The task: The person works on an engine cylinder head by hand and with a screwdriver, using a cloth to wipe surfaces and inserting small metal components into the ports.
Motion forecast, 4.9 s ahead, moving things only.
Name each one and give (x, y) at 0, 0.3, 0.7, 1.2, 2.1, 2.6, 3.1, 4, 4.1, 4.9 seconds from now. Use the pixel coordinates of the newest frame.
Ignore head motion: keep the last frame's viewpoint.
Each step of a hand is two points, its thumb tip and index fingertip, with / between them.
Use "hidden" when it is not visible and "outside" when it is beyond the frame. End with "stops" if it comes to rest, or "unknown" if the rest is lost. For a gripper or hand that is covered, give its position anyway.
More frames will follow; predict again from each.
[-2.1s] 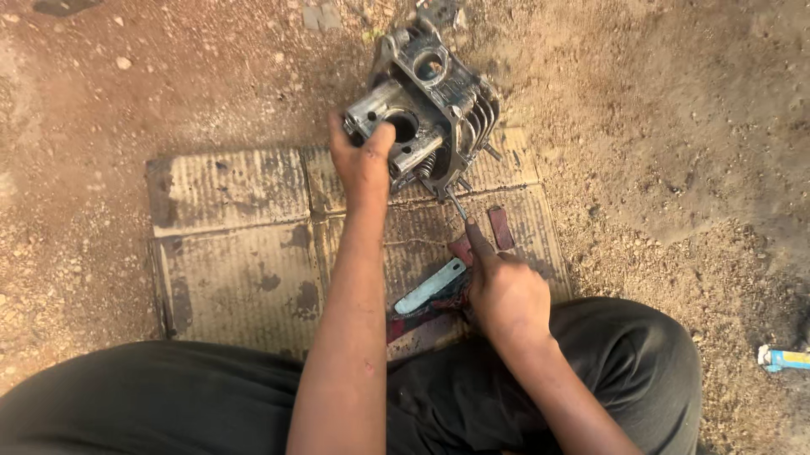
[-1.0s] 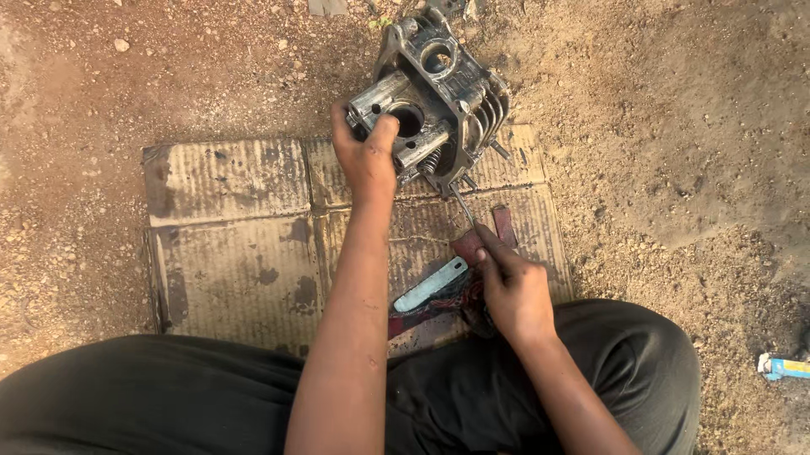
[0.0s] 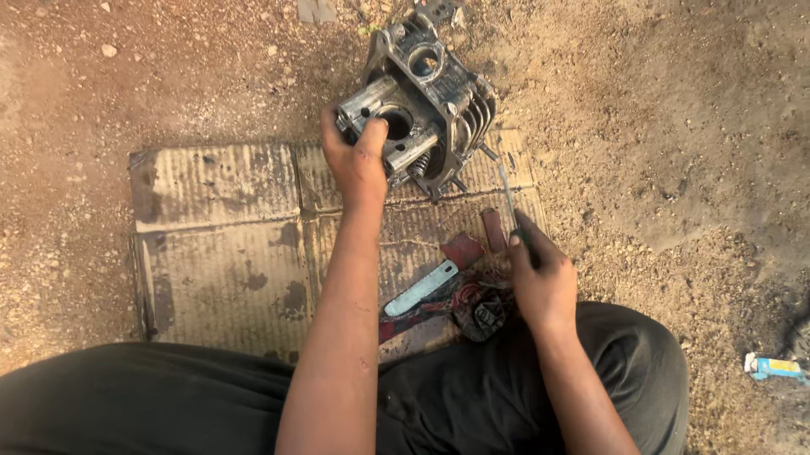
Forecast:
finned metal engine cylinder head: (419, 107) (417, 99) (417, 98) (413, 101) (414, 97) (403, 100) stops
green-handled screwdriver: (516, 222) (554, 181) stops
flat thin metal blade: (421, 288) (421, 288) (426, 278) (432, 266) (456, 224) (407, 174) (404, 170) (410, 181) (404, 180) (415, 172)
left hand: (379, 123)/(353, 97) (375, 113)/(344, 85) (378, 112)/(350, 87) (378, 112)/(330, 94) (377, 102)/(322, 88) (364, 106)/(321, 84) (366, 101)/(321, 88) (367, 109)/(315, 93) (361, 108)/(318, 90) (363, 105)/(331, 90)
right hand: (515, 240)/(519, 214) (452, 273)/(443, 259) (437, 303)/(414, 283) (442, 275)/(434, 258) (445, 234)/(452, 217) (393, 178)/(409, 172) (404, 184)/(420, 177) (409, 179)/(414, 182) (404, 184)/(411, 186) (417, 171)/(419, 178)

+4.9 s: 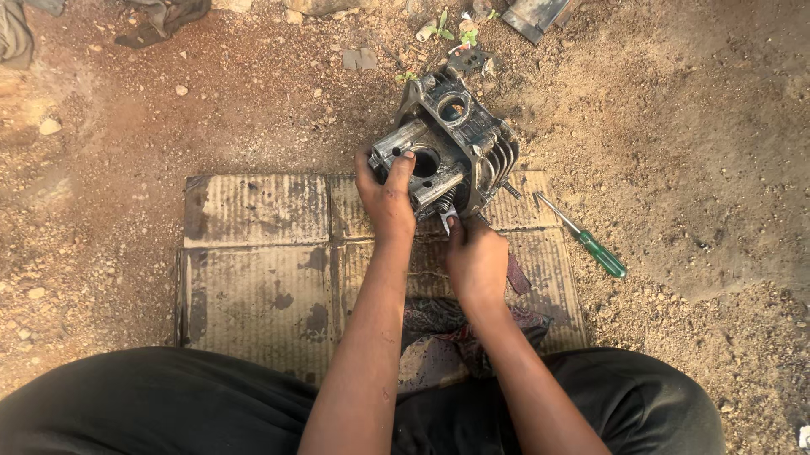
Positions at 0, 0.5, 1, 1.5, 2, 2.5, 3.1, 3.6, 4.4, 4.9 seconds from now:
finned metal engine cylinder head: (445, 149) (450, 152) (450, 150) (455, 144) (467, 182) (483, 189) stops
left hand: (405, 156)/(376, 142) (414, 156)/(363, 143) (411, 160)/(384, 144) (422, 156)/(372, 139) (473, 164)/(393, 110) (489, 152)/(458, 125) (480, 160)/(457, 135) (478, 156)/(459, 138) (478, 162)/(455, 133) (476, 160)/(454, 134)
right hand: (452, 220)/(453, 227) (450, 223)/(451, 228) (451, 226)/(455, 230) (448, 241)/(453, 246) (470, 255)/(482, 257) (520, 236)/(525, 234) (495, 246)/(495, 231) (488, 246)/(489, 237) (493, 239)/(488, 230) (491, 237)/(491, 229)

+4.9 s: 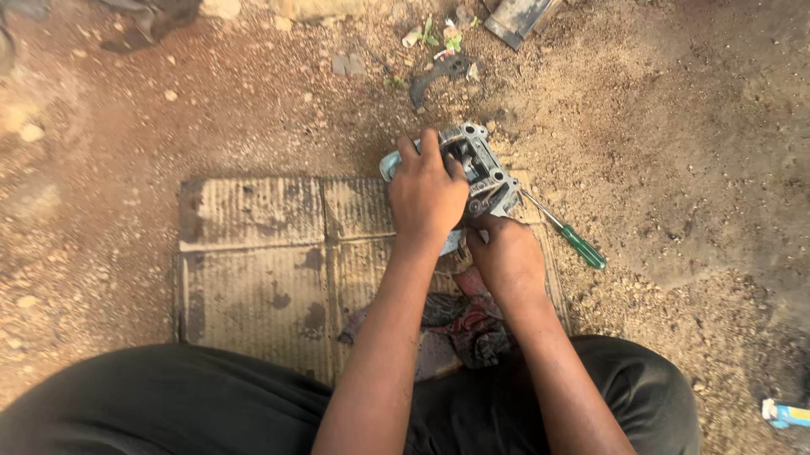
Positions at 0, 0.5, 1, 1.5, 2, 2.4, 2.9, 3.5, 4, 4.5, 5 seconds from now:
flat thin metal blade: hidden (492, 224) (496, 225) (504, 213) (507, 211) (500, 218) hidden hidden hidden (492, 208) (492, 208)
right hand: (469, 230)/(469, 222) (476, 221)/(479, 214) (476, 219)/(486, 210) (487, 207)/(499, 211) (489, 206)/(498, 204) (485, 212)/(493, 204) (503, 199)/(494, 227) (489, 201)/(489, 226) (481, 205)/(500, 218) stops

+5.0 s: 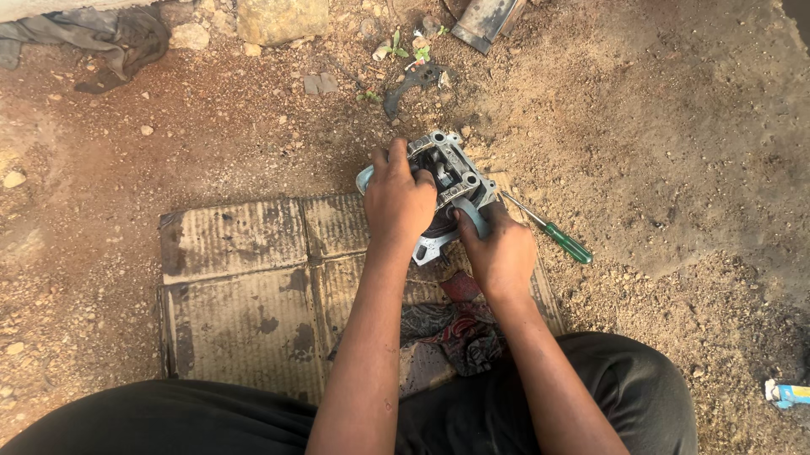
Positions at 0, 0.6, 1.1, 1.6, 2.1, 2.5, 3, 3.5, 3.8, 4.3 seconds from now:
flat thin metal blade: (473, 216) (471, 222) (470, 214) (492, 198) (465, 195) (479, 204) (480, 202) (480, 201) (493, 193) (482, 213)
left hand: (421, 175)/(400, 140) (417, 175)/(396, 141) (425, 176)/(411, 139) (413, 167)/(408, 139) (411, 164)/(405, 140) (410, 166)/(406, 143) (409, 165)/(405, 140) (408, 166)/(405, 143) (408, 166)/(404, 143) (404, 160)/(396, 139)
right hand: (457, 216)/(480, 223) (460, 214)/(477, 227) (462, 212)/(474, 234) (485, 203)/(495, 192) (463, 204)/(466, 186) (465, 209)/(474, 218) (470, 203)/(479, 215) (464, 204)/(474, 215) (483, 200)/(496, 211) (485, 221)/(500, 218)

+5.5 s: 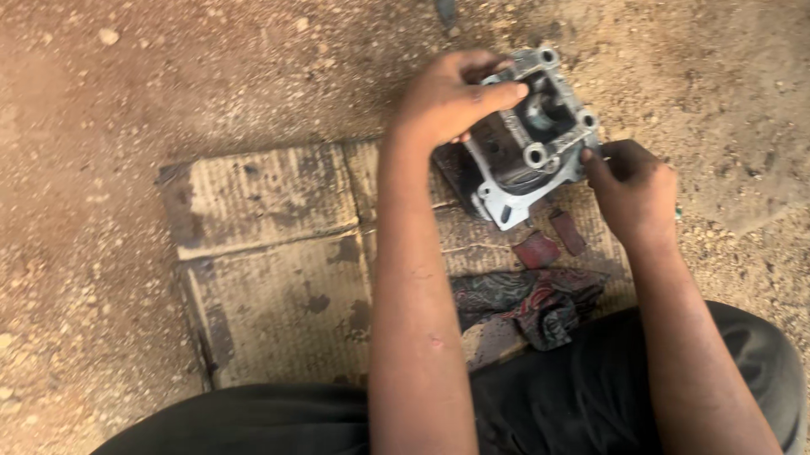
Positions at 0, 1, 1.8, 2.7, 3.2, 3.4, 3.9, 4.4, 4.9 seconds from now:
finned metal engine cylinder head: (521, 139) (532, 131) (546, 107) (550, 122) (464, 232) (479, 234) (444, 208) (527, 148) (523, 123)
flat thin metal blade: (587, 158) hidden (683, 153) (615, 184) (634, 167) (634, 167) (634, 167) hidden hidden
left hand: (523, 96)/(495, 62) (533, 82)/(503, 26) (554, 236)/(552, 94) (562, 182)/(523, 131) outside outside (385, 75)/(390, 90) (519, 65)/(469, 27) (483, 53)/(473, 36)
right hand: (586, 154)/(598, 156) (587, 152)/(585, 174) (601, 130)/(581, 156) (643, 168)/(610, 176) (526, 205)/(505, 174) (536, 228)/(494, 168) (507, 248)/(512, 190) (571, 149)/(574, 119) (561, 129)/(567, 104)

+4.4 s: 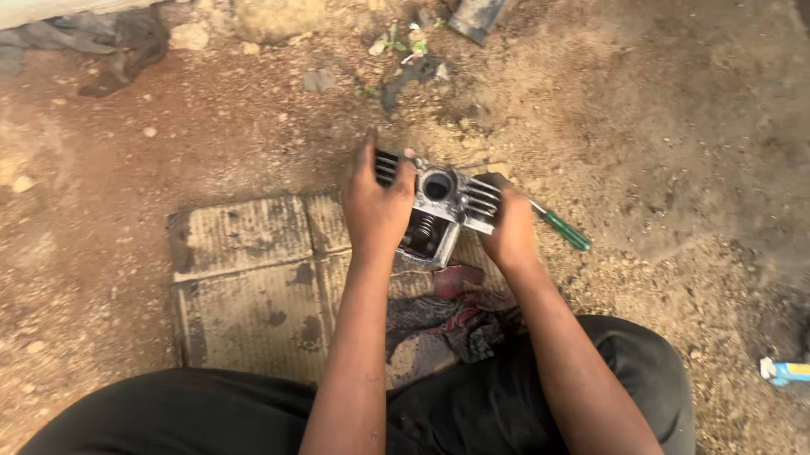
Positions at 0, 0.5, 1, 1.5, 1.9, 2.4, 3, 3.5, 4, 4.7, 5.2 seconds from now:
finned metal engine cylinder head: (430, 209) (437, 192) (435, 189) (434, 191) (432, 192) (433, 187) stops
flat thin metal blade: hidden hidden hidden hidden (509, 217) (505, 220) (510, 200) (530, 185) (518, 179) (515, 171) (517, 189)
left hand: (402, 152)/(370, 132) (393, 146)/(384, 136) (387, 161)/(385, 145) (388, 160)/(386, 140) (389, 161)/(388, 140) (390, 156)/(388, 137) (387, 155)/(391, 135) (381, 155)/(391, 137) (385, 154)/(389, 134) stops
right hand: (474, 209)/(472, 187) (475, 196)/(475, 178) (472, 182)/(478, 163) (472, 195)/(480, 172) (502, 244)/(506, 206) (522, 194)/(534, 193) (512, 207)/(511, 201) (530, 193)/(533, 192) (514, 208)/(505, 199) (521, 185)/(524, 174) (532, 202)/(523, 187)

